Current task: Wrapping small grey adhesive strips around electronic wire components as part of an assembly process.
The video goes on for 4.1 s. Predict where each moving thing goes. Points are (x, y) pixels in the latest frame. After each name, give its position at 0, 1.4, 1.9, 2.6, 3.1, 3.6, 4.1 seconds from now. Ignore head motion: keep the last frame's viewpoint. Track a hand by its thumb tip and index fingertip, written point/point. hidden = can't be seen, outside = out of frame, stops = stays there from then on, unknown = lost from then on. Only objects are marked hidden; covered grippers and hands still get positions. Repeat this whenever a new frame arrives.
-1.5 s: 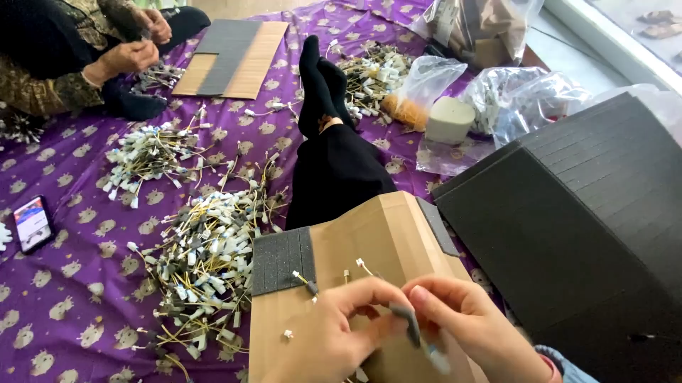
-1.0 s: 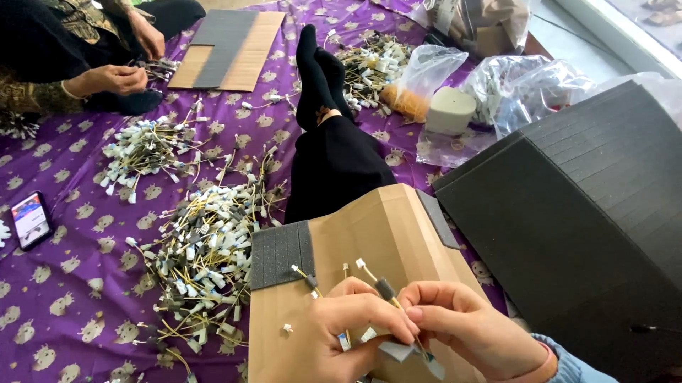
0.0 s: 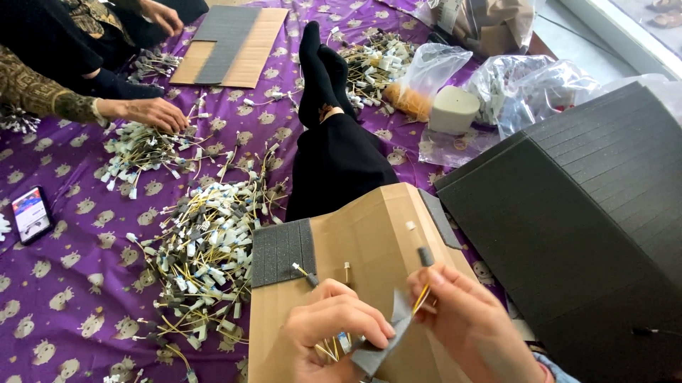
yellow wire with white connectors: (422, 295) (381, 309) (388, 271) (369, 290) (365, 282) (347, 288) (351, 309)
grey adhesive foam strip: (384, 338) (333, 294) (286, 286) (386, 326) (396, 330) (385, 340) (387, 340)
left hand: (378, 356)/(383, 348) (355, 279)/(338, 270) (297, 262)/(298, 257) (396, 310)/(390, 287) (403, 310)/(398, 289) (394, 302)/(397, 310) (390, 309)/(399, 286)
right hand: (437, 274)/(420, 287) (406, 318)/(387, 331) (435, 310)/(422, 298) (416, 329)/(423, 300) (423, 333)/(428, 305) (411, 354)/(402, 330) (413, 346)/(403, 350)

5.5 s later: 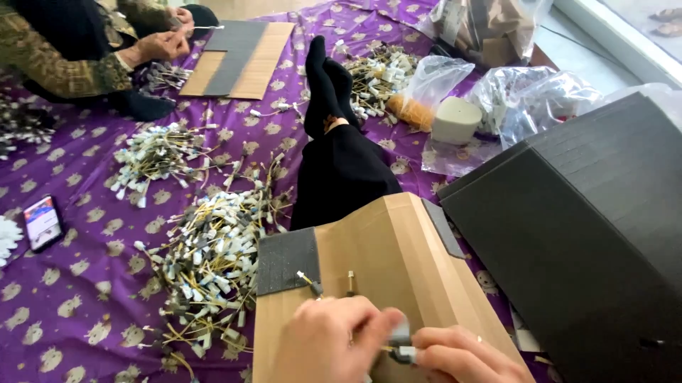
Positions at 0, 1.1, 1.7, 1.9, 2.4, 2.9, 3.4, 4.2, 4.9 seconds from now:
yellow wire with white connectors: (382, 349) (383, 338) (386, 347) (385, 350) (382, 355) (386, 364) (387, 369) (337, 368) (337, 368)
grey adhesive foam strip: (400, 338) (402, 327) (407, 342) (407, 345) (406, 347) (412, 352) (410, 358) (356, 348) (356, 348)
yellow wire with white connectors: (327, 300) (327, 300) (327, 300) (327, 300) (327, 300) (327, 300) (327, 300) (327, 300) (314, 324)
left hand: (394, 319)/(373, 334) (404, 353)/(415, 317) (408, 363)/(422, 338) (409, 365)/(425, 341) (415, 371)/(423, 344) (412, 371)/(420, 342) (414, 379)/(416, 339) outside (324, 327)/(323, 322)
right hand: (422, 368)/(418, 364) (433, 351)/(428, 318) (432, 367)/(427, 341) (431, 370)/(430, 352) (434, 368)/(426, 339) (434, 362)/(432, 349) (430, 365)/(423, 354) (497, 318)/(489, 315) outside/(396, 347)

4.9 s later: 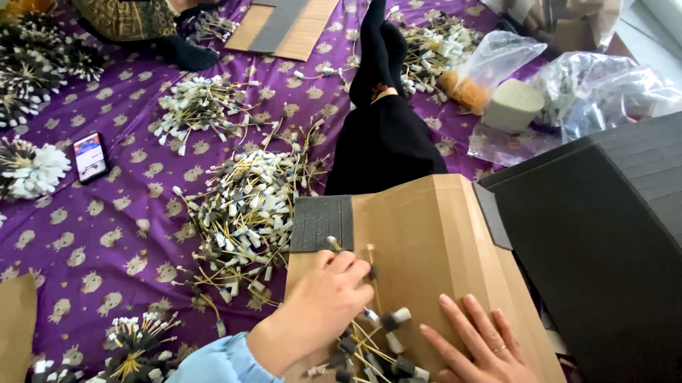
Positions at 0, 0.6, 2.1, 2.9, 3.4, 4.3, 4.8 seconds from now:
yellow wire with white connectors: (357, 293) (379, 327) (390, 330) (400, 335) (406, 282) (408, 288) (398, 287)
grey adhesive foam strip: hidden hidden (295, 148) (414, 246) (435, 322) (434, 327) (438, 314)
left hand: (360, 298)/(359, 293) (379, 337)/(375, 334) (257, 147)/(260, 142) (396, 247)/(405, 244) (439, 317)/(422, 325) (439, 320)/(422, 329) (438, 336)/(427, 322)
right hand: (436, 366)/(427, 329) (421, 359)/(411, 305) (437, 317)/(424, 290) (430, 330)/(420, 275) (456, 327)/(462, 313) (457, 334)/(461, 322) (459, 332)/(464, 325)

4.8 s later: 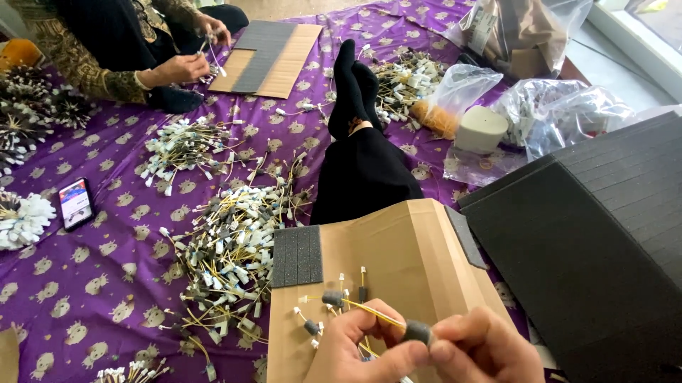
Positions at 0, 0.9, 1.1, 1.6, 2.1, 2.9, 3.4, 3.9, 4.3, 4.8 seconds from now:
yellow wire with white connectors: (375, 313) (385, 367) (388, 359) (388, 358) (388, 358) (383, 357) (385, 363) (392, 372) (390, 374) (364, 381)
grey adhesive foam strip: (416, 336) (410, 317) (411, 314) (423, 355) (420, 334) (415, 353) (417, 358) (421, 363) (415, 366) (391, 368)
yellow wire with white connectors: (363, 300) (363, 300) (363, 300) (363, 300) (363, 300) (363, 300) (363, 300) (363, 300) (363, 300) (363, 314)
left hand: (416, 358)/(406, 345) (414, 331)/(388, 337) (411, 337)/(416, 327) (420, 363)/(424, 343) (427, 379)/(428, 333) (432, 373)/(428, 355) (424, 378)/(430, 350) (425, 381)/(426, 347) (399, 364)/(410, 349) (365, 298)/(346, 300)
right hand: (437, 352)/(441, 345) (428, 381)/(427, 376) (436, 369)/(435, 356) (443, 361)/(438, 344) (444, 370)/(440, 351) (442, 370)/(437, 351) (440, 371)/(437, 358) (444, 368)/(439, 360) (432, 371)/(433, 366) (387, 382)/(391, 356)

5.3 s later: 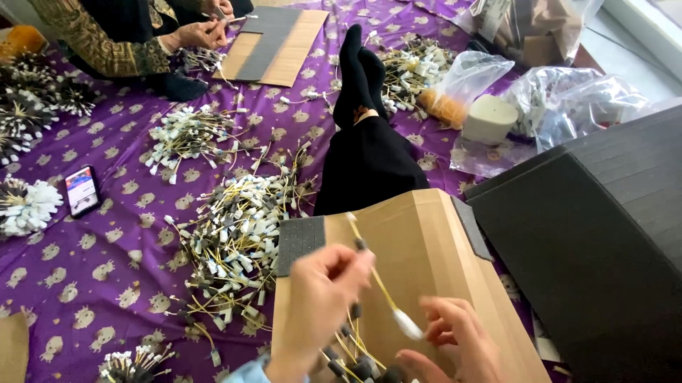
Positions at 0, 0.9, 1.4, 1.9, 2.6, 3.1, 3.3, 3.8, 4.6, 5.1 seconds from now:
yellow wire with white connectors: (379, 280) (440, 270) (447, 258) (457, 269) (384, 293) (400, 295) (400, 296) (396, 293) (391, 320) (393, 332)
grey adhesive foam strip: hidden (279, 214) (401, 284) (380, 303) (394, 321) (413, 340) (414, 341) (403, 357) (426, 302) (415, 309)
left hand: (368, 260)/(368, 282) (246, 210)/(253, 208) (401, 332)/(399, 332) (372, 286)/(381, 287) (391, 303)/(397, 300) (422, 325)/(416, 337) (426, 324)/(420, 336) (421, 321)/(407, 346) (399, 335)/(394, 329) (419, 331)/(425, 324)
right hand: (399, 355)/(420, 306) (451, 305)/(434, 310) (464, 299)/(449, 314) (452, 310)/(430, 306) (439, 337)/(417, 316) (446, 331)/(442, 325) (447, 331)/(444, 325) (427, 351)/(426, 353) (441, 356)/(435, 337) (444, 358)/(437, 336)

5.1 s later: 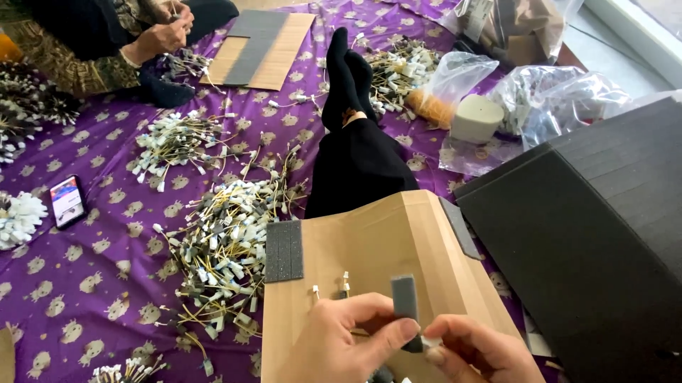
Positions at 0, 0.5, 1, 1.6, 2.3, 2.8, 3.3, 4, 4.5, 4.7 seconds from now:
yellow wire with white connectors: (384, 335) (378, 346) (382, 353) (384, 357) (382, 361) (394, 372) hidden hidden hidden hidden
grey adhesive foam strip: (406, 312) (418, 332) (415, 336) (416, 349) (420, 357) (423, 362) hidden hidden hidden hidden
yellow wire with white connectors: hidden hidden hidden hidden hidden hidden (345, 320) (351, 337) (373, 326) (383, 343)
yellow wire with white connectors: hidden hidden hidden hidden hidden hidden hidden (343, 337) (313, 284) (309, 292)
left hand: (409, 333)/(415, 326) (417, 362)/(421, 341) (420, 370)/(422, 345) (420, 377)/(424, 357) (424, 378)/(430, 348) (419, 376)/(424, 345) (344, 333)/(355, 326) (331, 358)/(356, 338) (356, 330)/(358, 328) (360, 342)/(365, 342)
right hand: (436, 360)/(430, 338) (440, 352)/(435, 337) (442, 361)/(438, 343) (438, 373)/(435, 363) (441, 371)/(437, 352) (444, 357)/(432, 329) outside outside (410, 355)/(409, 320) (416, 357)/(407, 345)

